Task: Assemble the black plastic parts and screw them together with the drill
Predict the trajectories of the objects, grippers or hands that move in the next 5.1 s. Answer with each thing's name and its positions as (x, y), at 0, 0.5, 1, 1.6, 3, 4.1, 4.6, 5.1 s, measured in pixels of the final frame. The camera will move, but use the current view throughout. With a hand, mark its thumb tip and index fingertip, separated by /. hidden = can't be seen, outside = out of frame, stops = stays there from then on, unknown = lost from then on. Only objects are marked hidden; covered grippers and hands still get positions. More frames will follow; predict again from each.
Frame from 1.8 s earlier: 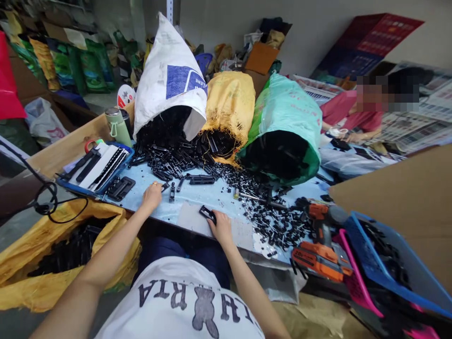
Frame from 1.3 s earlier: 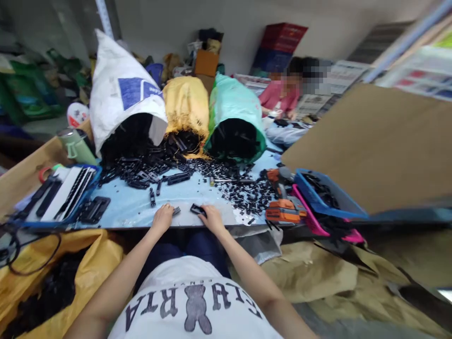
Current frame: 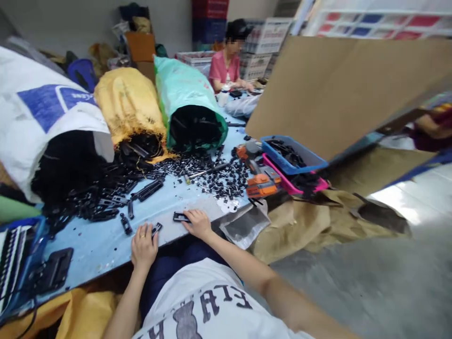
black plastic channel housing: (182, 218) (183, 218) (177, 212) (177, 211) (173, 213) (177, 218) (179, 212) (174, 213)
short black plastic link: (155, 230) (154, 229) (152, 230) (162, 218) (169, 231) hidden (171, 226) (171, 226)
flat black plastic blade: hidden hidden hidden hidden (208, 158) (189, 220) (195, 212) (203, 212)
left hand: (156, 233)/(152, 223) (156, 234)/(153, 224) (155, 235)/(151, 225) (163, 221)/(164, 212) (166, 217)/(168, 211) (186, 224)/(179, 212) (186, 198)/(186, 193) (164, 201)/(164, 201)
right hand: (183, 222)/(183, 212) (183, 222)/(183, 213) (178, 208)/(180, 208) (172, 206)/(168, 200) (207, 164)/(211, 160) (189, 220)/(193, 215) (194, 216)/(197, 211) (198, 185)/(196, 184)

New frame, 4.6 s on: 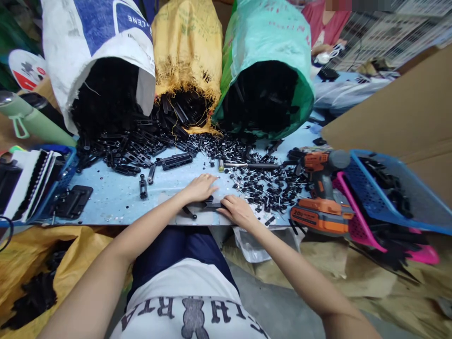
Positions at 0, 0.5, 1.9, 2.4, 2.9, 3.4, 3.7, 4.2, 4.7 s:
black plastic channel housing: (201, 199) (197, 200) (212, 253) (201, 199) (178, 170) stops
flat black plastic blade: (218, 205) (227, 209) (230, 262) (207, 197) hidden hidden hidden hidden hidden
black plastic channel housing: hidden hidden hidden hidden (180, 134) (203, 198) (205, 197) (211, 204) (219, 205)
short black plastic link: (143, 187) (143, 187) (143, 187) (143, 187) (143, 181) (152, 191) (177, 194) (193, 198) (198, 195)
left hand: (215, 187)/(216, 181) (190, 182)/(190, 181) (203, 233)/(196, 233) (199, 212)/(198, 185) (150, 183)/(141, 176) (152, 194)/(148, 186) (179, 196)/(178, 188) (202, 204)/(198, 199) (202, 199)/(204, 186)
right hand: (217, 211)/(221, 206) (232, 178)/(230, 175) (239, 245)/(236, 238) (187, 170)/(188, 165) (190, 143)/(192, 137) (219, 185)/(225, 176) (204, 183)/(201, 175) (209, 190)/(202, 183) (212, 193)/(206, 181)

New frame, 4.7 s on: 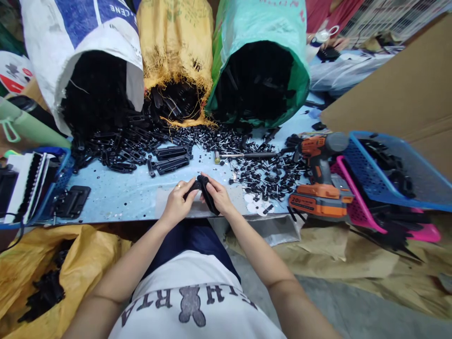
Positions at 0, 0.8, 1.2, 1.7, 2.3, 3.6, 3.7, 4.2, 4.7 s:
black plastic channel housing: (208, 194) (203, 178) (205, 175) (200, 185) (190, 192) (195, 199) (195, 199) (186, 201) (189, 202)
short black plastic link: (193, 187) (196, 178) (198, 177) hidden hidden hidden (183, 213) stops
flat black plastic blade: hidden hidden hidden (242, 125) (224, 182) (225, 202) stops
left hand: (196, 191)/(198, 178) (194, 183)/(197, 170) (196, 179)/(203, 170) (191, 195)/(202, 188) (196, 201)/(200, 192) (224, 177)/(226, 179) (205, 177)/(206, 177) (170, 198)/(170, 200) (175, 200)/(177, 196)
right hand: (206, 184)/(200, 173) (202, 188)/(201, 169) (199, 188)/(203, 169) (236, 133)/(242, 126) (226, 189)/(223, 184) (238, 170)/(236, 168) (237, 169)/(235, 168) (210, 196)/(206, 196) (207, 199)/(205, 199)

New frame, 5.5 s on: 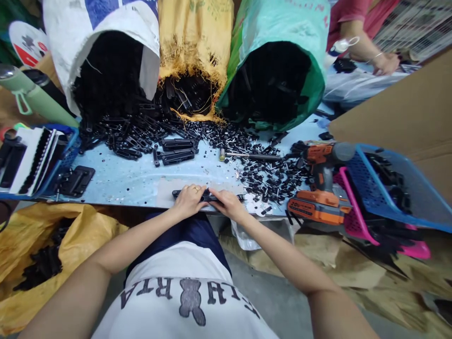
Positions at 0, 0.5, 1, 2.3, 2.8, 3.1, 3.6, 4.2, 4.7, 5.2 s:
black plastic channel housing: (198, 194) (199, 193) (205, 234) (174, 165) stops
flat black plastic blade: (222, 198) (215, 198) (225, 238) hidden hidden hidden hidden hidden hidden hidden
black plastic channel housing: hidden hidden hidden (213, 193) (225, 191) (215, 192) (210, 190) (208, 177) (202, 173) (203, 171)
short black plastic link: hidden hidden hidden (135, 159) (184, 183) (183, 184) (194, 178) (198, 176) stops
left hand: (209, 204)/(207, 188) (199, 198)/(197, 189) (185, 241)/(211, 221) (139, 163)/(140, 159) (175, 191)/(176, 186) (180, 189)/(179, 184) (193, 182)/(198, 173) (196, 181)/(200, 169) (196, 174)/(200, 161) (194, 165)/(202, 156)
right hand: (213, 204)/(209, 190) (213, 203)/(222, 195) unknown

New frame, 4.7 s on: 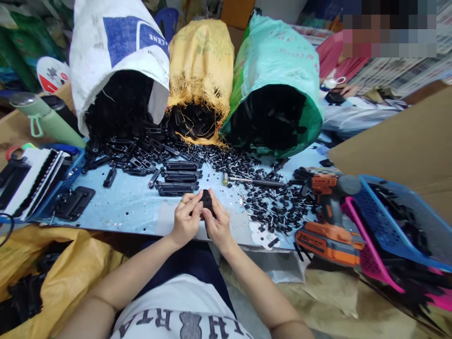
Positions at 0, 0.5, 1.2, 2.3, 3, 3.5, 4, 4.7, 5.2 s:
black plastic channel housing: (207, 202) (207, 200) (215, 200) (197, 209) (186, 191) (189, 201) (191, 201) (194, 205) (194, 205)
short black plastic link: (201, 200) (201, 202) (202, 205) (184, 220) (178, 207) (184, 218) (185, 217) (194, 219) (190, 219)
left hand: (201, 204)/(206, 190) (200, 194)/(208, 185) (204, 208)/(206, 190) (186, 205)/(179, 198) (173, 198)/(169, 198) (180, 208)/(173, 207) (182, 211)/(173, 207) (187, 213)/(186, 206) (185, 210)/(183, 204)
right hand: (205, 208)/(208, 188) (203, 205)/(211, 185) (214, 210)/(214, 187) (228, 173)/(228, 165) (203, 204)/(199, 202) (188, 225)/(181, 214) (188, 225)/(182, 215) (196, 225)/(193, 221) (197, 220)/(196, 212)

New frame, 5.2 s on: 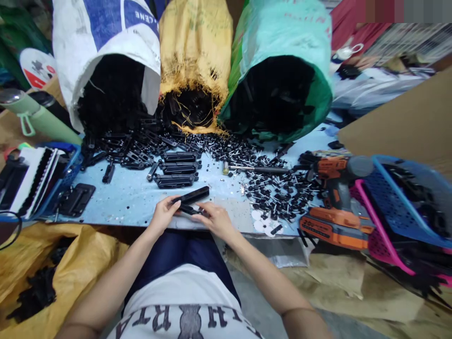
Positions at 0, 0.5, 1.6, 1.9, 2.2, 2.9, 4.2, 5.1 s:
black plastic channel housing: (192, 196) (192, 201) (181, 209) (192, 209) (189, 209) (187, 207) (205, 206) (206, 208)
short black plastic link: (189, 210) (184, 216) (175, 221) hidden hidden hidden (194, 217) hidden
flat black plastic blade: hidden hidden (236, 198) (219, 219) (214, 220) (209, 210) (228, 215) (223, 215)
left hand: (183, 201)/(182, 195) (179, 204)/(182, 198) (220, 208)/(221, 200) (204, 211)/(207, 203) (211, 227)/(208, 206) (206, 215)/(203, 202) (184, 196)/(183, 198) (207, 215)/(209, 199)
right hand: (196, 210)/(195, 203) (247, 131)/(256, 128) (250, 201)/(228, 187) (222, 223)/(222, 214) (216, 225)/(221, 219) (214, 214)/(218, 209) (228, 198)/(228, 194) (224, 217)/(229, 203)

